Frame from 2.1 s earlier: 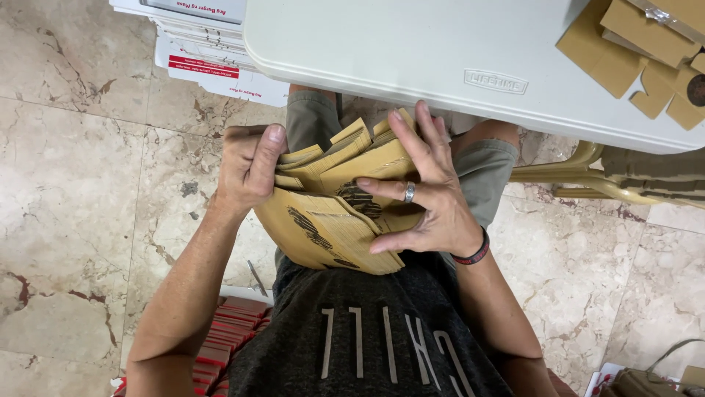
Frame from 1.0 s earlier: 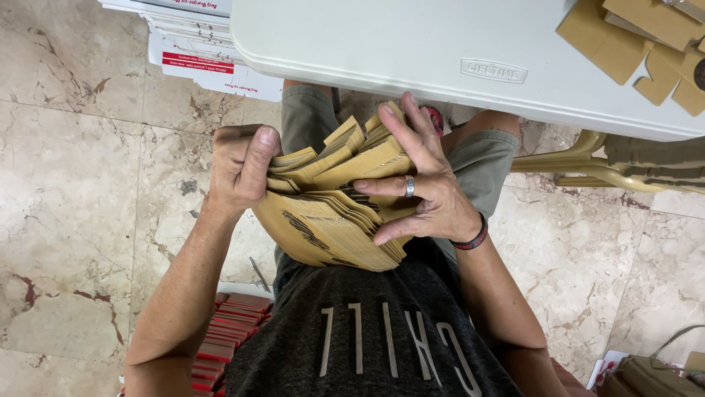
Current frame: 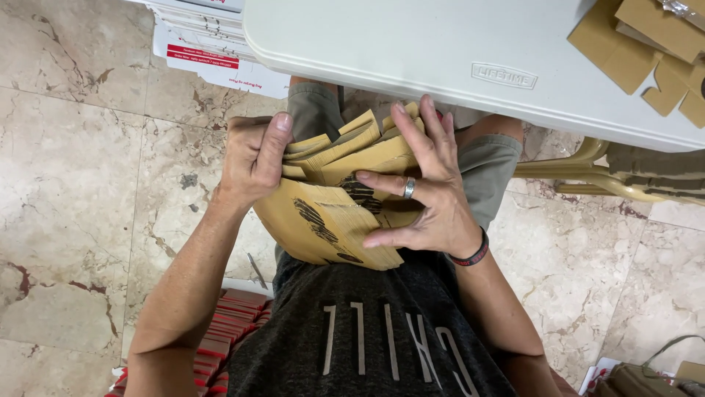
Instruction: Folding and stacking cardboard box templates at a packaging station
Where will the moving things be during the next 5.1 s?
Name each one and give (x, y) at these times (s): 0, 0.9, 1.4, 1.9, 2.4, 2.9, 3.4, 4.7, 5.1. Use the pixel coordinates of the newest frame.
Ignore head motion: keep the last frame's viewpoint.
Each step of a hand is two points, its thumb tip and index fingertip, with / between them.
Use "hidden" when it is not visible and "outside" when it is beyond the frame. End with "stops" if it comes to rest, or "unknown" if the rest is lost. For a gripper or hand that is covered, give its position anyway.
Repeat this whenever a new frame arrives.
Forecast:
left hand: (286, 119)/(264, 164) (281, 130)/(263, 171) (282, 127)/(260, 167) (286, 125)/(270, 169) (285, 130)/(272, 172) (285, 128)/(277, 172) (285, 128)/(270, 170) (289, 132)/(275, 173) (293, 133)/(274, 173)
right hand: (359, 241)/(359, 176) (374, 234)/(361, 182) (372, 218)/(365, 182) (364, 255)/(353, 182) (371, 239)/(357, 183) (367, 199)/(365, 160) (354, 243)/(349, 177) (366, 194)/(343, 184) (358, 246)/(349, 185)

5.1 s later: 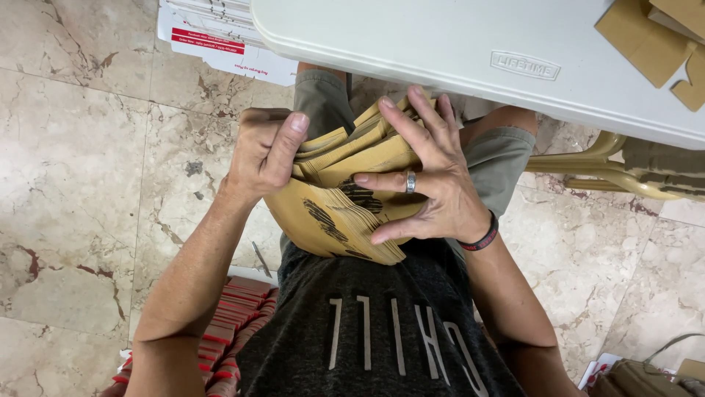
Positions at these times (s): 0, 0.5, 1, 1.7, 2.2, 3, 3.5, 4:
stack of brown cardboard box templates: (348, 187) (348, 185) (347, 185) (347, 184) (347, 183) (327, 190) stops
left hand: (302, 122)/(282, 163) (300, 121)/(278, 163) (299, 121)/(278, 162) (306, 117)/(283, 159) (304, 119)/(281, 161) (306, 102)/(284, 153) (300, 106)/(301, 148) (299, 108)/(302, 148)
right hand: (366, 240)/(358, 178) (372, 231)/(357, 181) (373, 193)/(374, 155) (369, 234)/(360, 182) (373, 193)/(368, 173) (362, 222)/(354, 176) stops

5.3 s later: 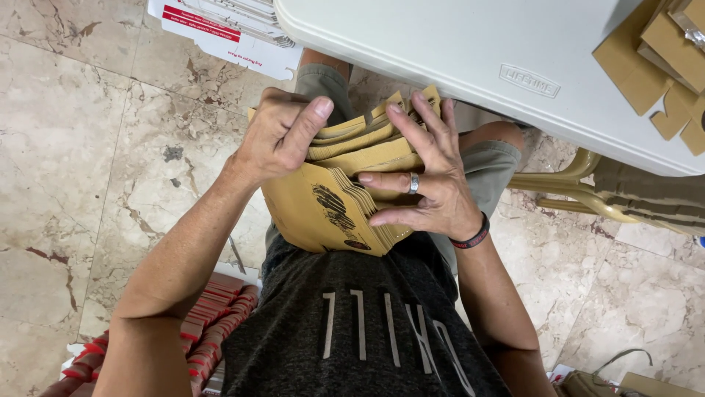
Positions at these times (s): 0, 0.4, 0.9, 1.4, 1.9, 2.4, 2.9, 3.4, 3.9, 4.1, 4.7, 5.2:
stack of brown cardboard box templates: (339, 182) (335, 183) (322, 167) (319, 158) (305, 138) outside outside stops
left hand: (326, 106)/(297, 142) (326, 98)/(294, 140) (325, 69)/(301, 116) (218, 139)/(260, 154) (251, 120)/(235, 75) outside outside outside outside outside outside outside
right hand: (366, 219)/(363, 176) (368, 193)/(366, 173) (364, 180)/(441, 105) (392, 143)/(399, 128) (401, 171)/(416, 113) outside outside outside outside outside outside outside

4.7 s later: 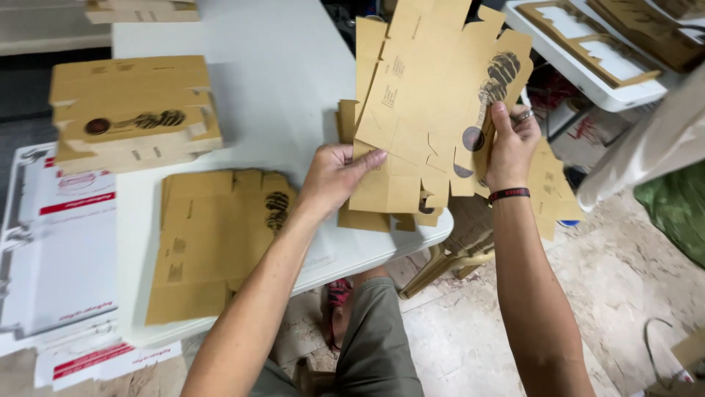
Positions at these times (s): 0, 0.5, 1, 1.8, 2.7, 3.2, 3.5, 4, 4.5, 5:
stack of brown cardboard box templates: (215, 240) (215, 240) (215, 240) (271, 297) (232, 206) (243, 211) (234, 220) (230, 220) (223, 223) (233, 209)
few loose brown cardboard box templates: (435, 110) (241, 211) (246, 245) hidden hidden hidden hidden hidden hidden hidden
left hand: (385, 149)/(380, 165) (172, 249)/(168, 278) (235, 192)/(233, 163) (230, 247)/(202, 220) (150, 247)/(127, 221) (163, 258)/(113, 219) (154, 258)/(104, 213) (160, 258)/(127, 211) (165, 257)/(119, 217) (161, 247)/(102, 202)
right hand: (495, 101)/(500, 109) (297, 183)/(304, 174) (282, 210)/(298, 177) (268, 316)/(266, 298) (274, 213)/(275, 166) (300, 217)/(307, 178) (284, 215)/(280, 167) (243, 119)/(233, 148) (286, 212)/(288, 161) (297, 209)/(302, 170)

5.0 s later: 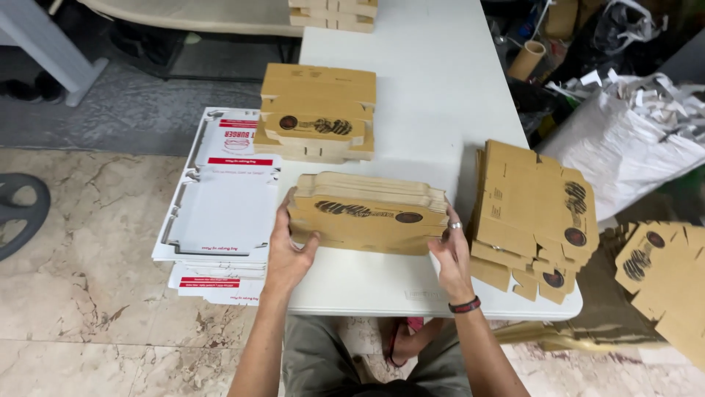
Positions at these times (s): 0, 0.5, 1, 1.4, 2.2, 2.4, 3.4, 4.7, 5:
stack of brown cardboard box templates: (369, 215) (370, 214) (361, 177) (324, 86) (330, 106) (334, 104) (322, 104) stops
thick bundle of brown cardboard box templates: (536, 206) (536, 206) (536, 206) (536, 206) (536, 206) (536, 206) (532, 209) (489, 176) (379, 235)
left hand: (318, 236)/(291, 187) (315, 242)/(289, 202) (303, 203)/(294, 171) (277, 92)/(255, 81) (344, 28)/(327, 36) (349, 38)/(325, 62) (517, 213)/(495, 189) (416, 193)/(373, 143) (335, 247)/(314, 206)
right hand: (433, 239)/(445, 203) (428, 240)/(441, 213) (427, 192)/(425, 196) (375, 86)/(384, 88) (315, 158)/(325, 159) (305, 147)/(319, 161) (572, 201)/(588, 224) (508, 167)/(512, 154) (389, 234)/(375, 203)

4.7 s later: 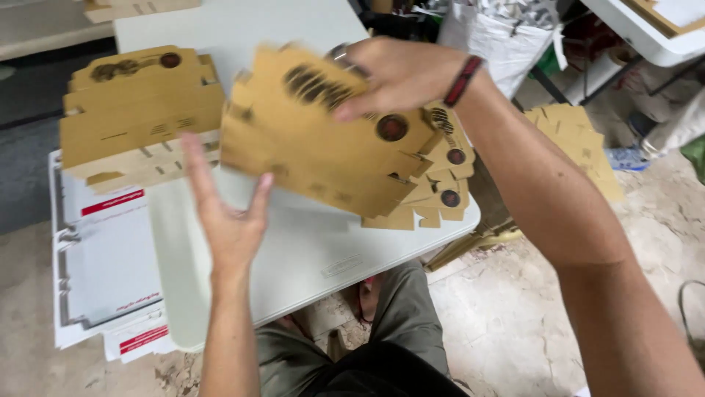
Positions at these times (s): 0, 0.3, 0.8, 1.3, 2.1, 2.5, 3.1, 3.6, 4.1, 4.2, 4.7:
thick bundle of brown cardboard box templates: (328, 130) (251, 231) (258, 222) (257, 215) (260, 215) (262, 214) (242, 220) (248, 225) (254, 220) (253, 221) (246, 222)
thin bundle of brown cardboard box templates: hidden (403, 136) (403, 136) (403, 136) (403, 136) (403, 136) (403, 136) (405, 148) (405, 142) (406, 143) (269, 128)
left hand: (266, 174)/(187, 139) (212, 262)/(167, 230) (220, 264)/(157, 232) (229, 258)/(172, 225) (230, 254)/(177, 231) (227, 256)/(172, 233) (223, 264)/(184, 249) (240, 249)/(173, 251) (243, 249)/(172, 257) (243, 250)/(172, 251) (235, 249)/(166, 248)
right hand: (333, 117)/(340, 100) (242, 232)/(219, 204) (313, 196)/(310, 142) (345, 170)/(327, 137) (354, 130)/(345, 124) (345, 166)/(335, 138) (387, 148)/(392, 135) (435, 138)/(463, 128) (433, 130)/(458, 124) (440, 123)/(456, 118) (301, 105)/(288, 91)

